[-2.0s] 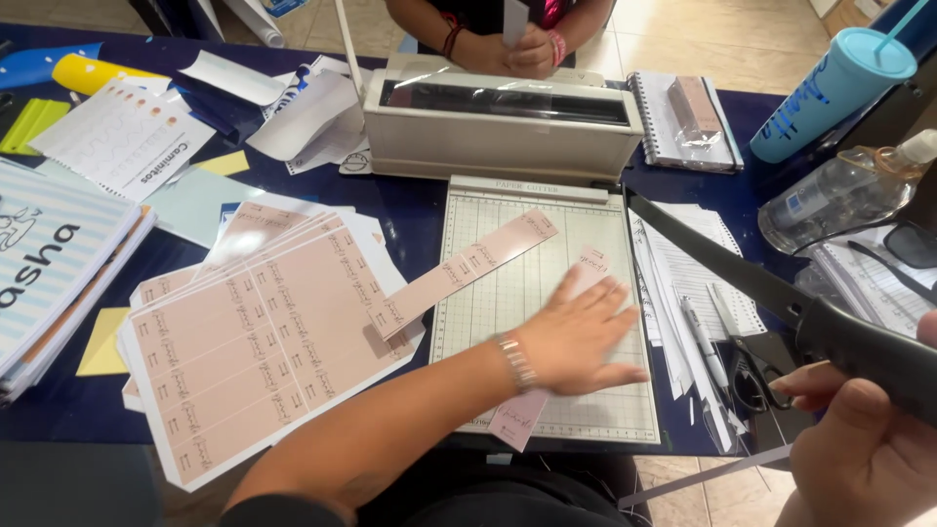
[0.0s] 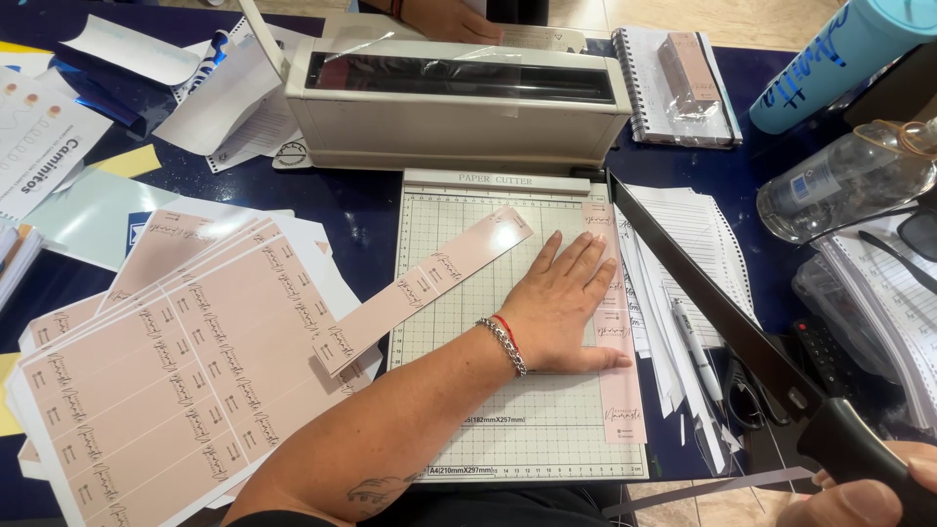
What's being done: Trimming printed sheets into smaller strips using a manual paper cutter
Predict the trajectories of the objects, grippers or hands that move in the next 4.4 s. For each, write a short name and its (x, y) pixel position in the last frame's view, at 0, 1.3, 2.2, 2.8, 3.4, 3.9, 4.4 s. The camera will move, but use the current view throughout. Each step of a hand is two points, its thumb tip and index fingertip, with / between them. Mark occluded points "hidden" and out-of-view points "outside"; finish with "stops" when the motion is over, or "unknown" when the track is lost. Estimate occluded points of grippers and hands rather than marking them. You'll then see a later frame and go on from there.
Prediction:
black paper cutter blade arm: (776, 373) (778, 375) (773, 374) (765, 380) (770, 390) (770, 391) (763, 395)
right hand: (891, 457)/(900, 444) (852, 463)/(862, 467) (851, 448)/(843, 467) (882, 471)/(847, 463) (834, 474)/(869, 459) (822, 471)/(869, 455) (807, 472)/(861, 454)

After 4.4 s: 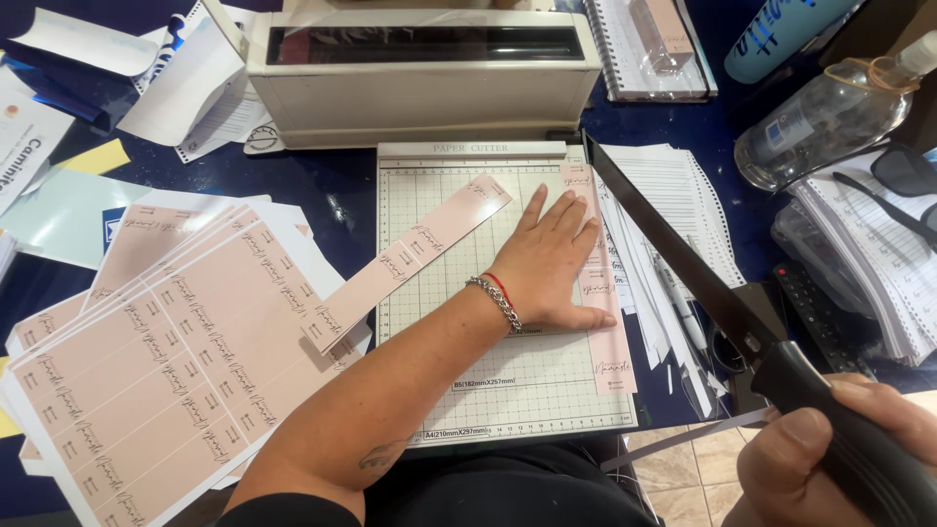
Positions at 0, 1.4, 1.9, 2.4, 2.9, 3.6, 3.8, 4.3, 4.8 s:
black paper cutter blade arm: (747, 331) (687, 345) (651, 351) (637, 352) (654, 352) (725, 349) (724, 342) (702, 348) (699, 351)
pink printed label strip: (599, 278) (599, 280) (599, 283) (598, 282) (602, 287) (601, 315) (601, 315) (605, 285) (591, 372)
left hand: (616, 326)/(597, 224) (614, 334)/(598, 196) (617, 334)/(598, 196) (613, 335)/(598, 197) (614, 335)/(598, 198) outside (864, 197)/(912, 133) (593, 302)/(606, 262) (585, 437)/(585, 353)
right hand: (790, 399)/(842, 377) (726, 449)/(773, 434) (672, 464)/(709, 460) (652, 464)/(669, 456) (674, 457)/(694, 449) (775, 411)/(811, 394) (763, 410)/(806, 390) (669, 358)/(751, 337) (669, 260)/(632, 239)

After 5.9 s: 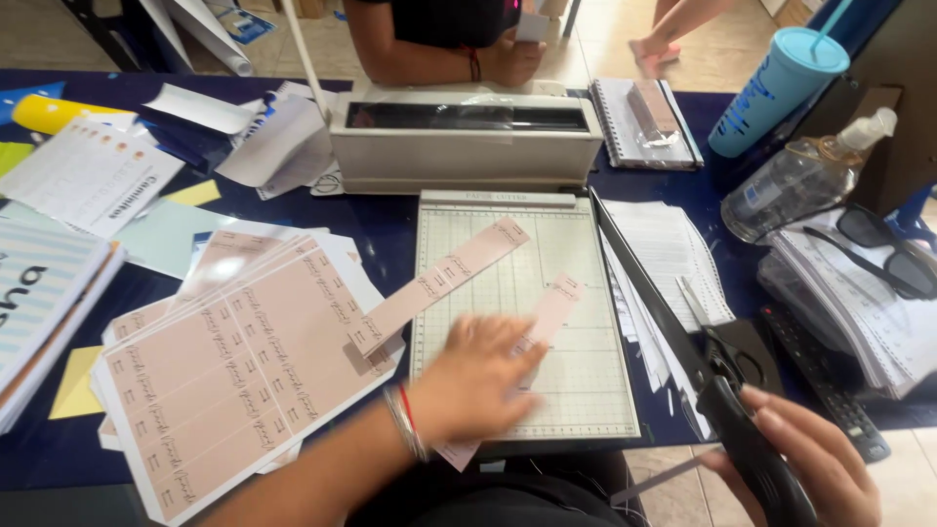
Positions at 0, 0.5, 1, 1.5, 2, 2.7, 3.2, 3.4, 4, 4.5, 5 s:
black paper cutter blade arm: (694, 366) (767, 298) (743, 293) (707, 322) (699, 325) (690, 329) (697, 339) (697, 340) (699, 343) (684, 332) (663, 353)
pink printed label strip: (520, 363) (593, 323) (600, 318) stops
left hand: (544, 404)/(542, 351) (595, 338)/(593, 284) (610, 330)/(596, 253) (610, 328)/(595, 253) (608, 325)/(594, 251) (608, 325)/(594, 249) (610, 330)/(596, 252) (611, 331)/(594, 253) (611, 330)/(595, 252) (614, 334)/(598, 241) (612, 339)/(599, 240)
right hand: (691, 461)/(761, 400) (779, 345)/(869, 291) (779, 338)/(837, 298) (750, 387)/(788, 370) (734, 395)/(782, 390) (729, 400)/(770, 396) (723, 403)/(773, 404) (723, 401)/(773, 403) (723, 402)/(773, 402) (725, 400)/(755, 402) (681, 439)/(714, 446)

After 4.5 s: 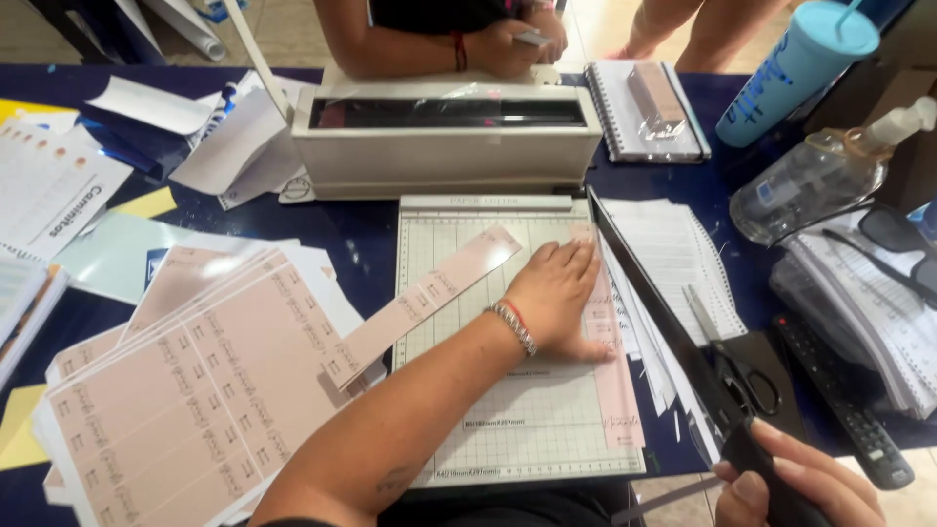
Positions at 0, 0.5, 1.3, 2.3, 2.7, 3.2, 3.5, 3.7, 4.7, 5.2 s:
black paper cutter blade arm: (703, 381) (676, 394) (647, 409) (786, 290) (799, 303) (767, 350) (687, 383) (662, 378) (679, 384) (716, 368)
pink printed label strip: (605, 334) (607, 336) (604, 337) (587, 354) (602, 360) (602, 333) (612, 317) (614, 310) (615, 309) (566, 332)
left hand: (618, 360)/(599, 254) (615, 366)/(601, 252) (615, 367)/(601, 259) (635, 377)/(620, 311) (630, 213)/(638, 214) (594, 394)/(593, 333) (616, 395)/(607, 318) (618, 394)/(609, 314) (619, 343)/(611, 289) (629, 268)/(656, 291)
right hand: (752, 466)/(789, 472) (697, 497)/(735, 508) (657, 508)/(681, 519) (890, 310)/(859, 275) (876, 324)/outside (826, 417)/(832, 368) (743, 483)/(762, 483) (711, 500)/(721, 504) (727, 485)/(745, 486) (779, 435)/(806, 445)

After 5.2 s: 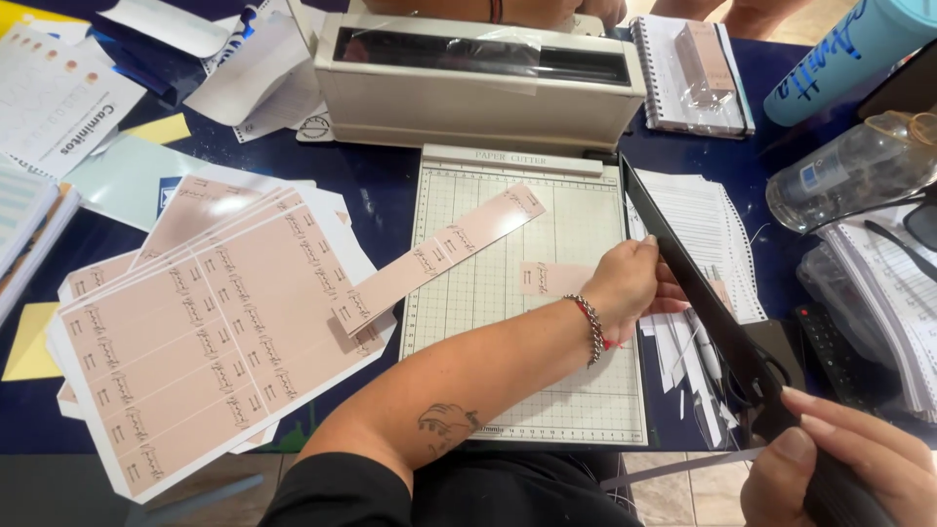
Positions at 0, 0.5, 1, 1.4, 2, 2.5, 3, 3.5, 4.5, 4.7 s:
black paper cutter blade arm: (735, 348) (739, 359) (709, 353) (675, 361) (671, 362) (666, 364) (659, 377) (669, 370) (661, 366) (657, 378)
pink printed label strip: (578, 280) (578, 280) (644, 290) (649, 274) (651, 279) (643, 280) (597, 283) (593, 283) (588, 282) (587, 296)
left hand: (651, 241)/(676, 267) (683, 469)/(691, 478) (634, 357)/(631, 290) (634, 360)/(626, 292) (635, 360)/(629, 290) (635, 361)/(629, 291) (636, 364)/(630, 292) (636, 359)/(631, 290) (637, 362)/(630, 289) (640, 377)/(630, 299)
right hand: (793, 421)/(819, 434) (788, 424)/(809, 423) (740, 454)/(768, 454) (682, 467)/(708, 481) (673, 467)/(698, 483) (671, 469)/(695, 484) (660, 470)/(681, 486) (673, 465)/(697, 483) (665, 468)/(684, 484) (646, 465)/(674, 485)

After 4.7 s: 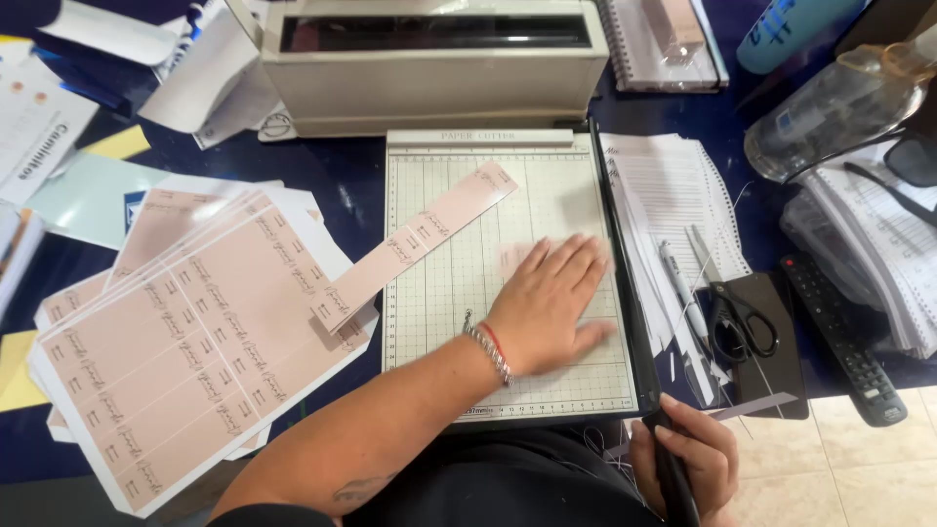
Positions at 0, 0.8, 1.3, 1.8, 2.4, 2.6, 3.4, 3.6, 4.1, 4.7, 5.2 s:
black paper cutter blade arm: (637, 337) (644, 345) (644, 345) (644, 345) (644, 345) (649, 352) (744, 306) (739, 293) (690, 289) (677, 296) (672, 293)
pink printed label strip: (549, 261) (662, 165) (665, 133) (665, 133) hidden hidden hidden hidden hidden hidden hidden
pink printed label strip: hidden hidden (432, 213) (456, 213) (453, 230) (502, 318) (597, 298) (607, 288) stops
small stack of pink label strips: (416, 242) (416, 242) (418, 233) (438, 232) (433, 252) (413, 241) stops
left hand: (623, 338)/(608, 263) (516, 272)/(540, 235) (412, 260)/(407, 234) (427, 256)/(430, 210) (434, 254)/(442, 228) (507, 311)/(517, 262) (606, 326)/(595, 217) (619, 313)/(604, 207) stops
right hand: (637, 423)/(664, 439) (676, 208)/(676, 183) (683, 259)/(684, 220) (657, 334)/(656, 285) (689, 440)/(678, 361) (644, 486)/(674, 402) (789, 368)/(810, 344) (773, 374)/(812, 357) (746, 425)/(782, 390) (738, 418)/(764, 395) (734, 416)/(756, 392)

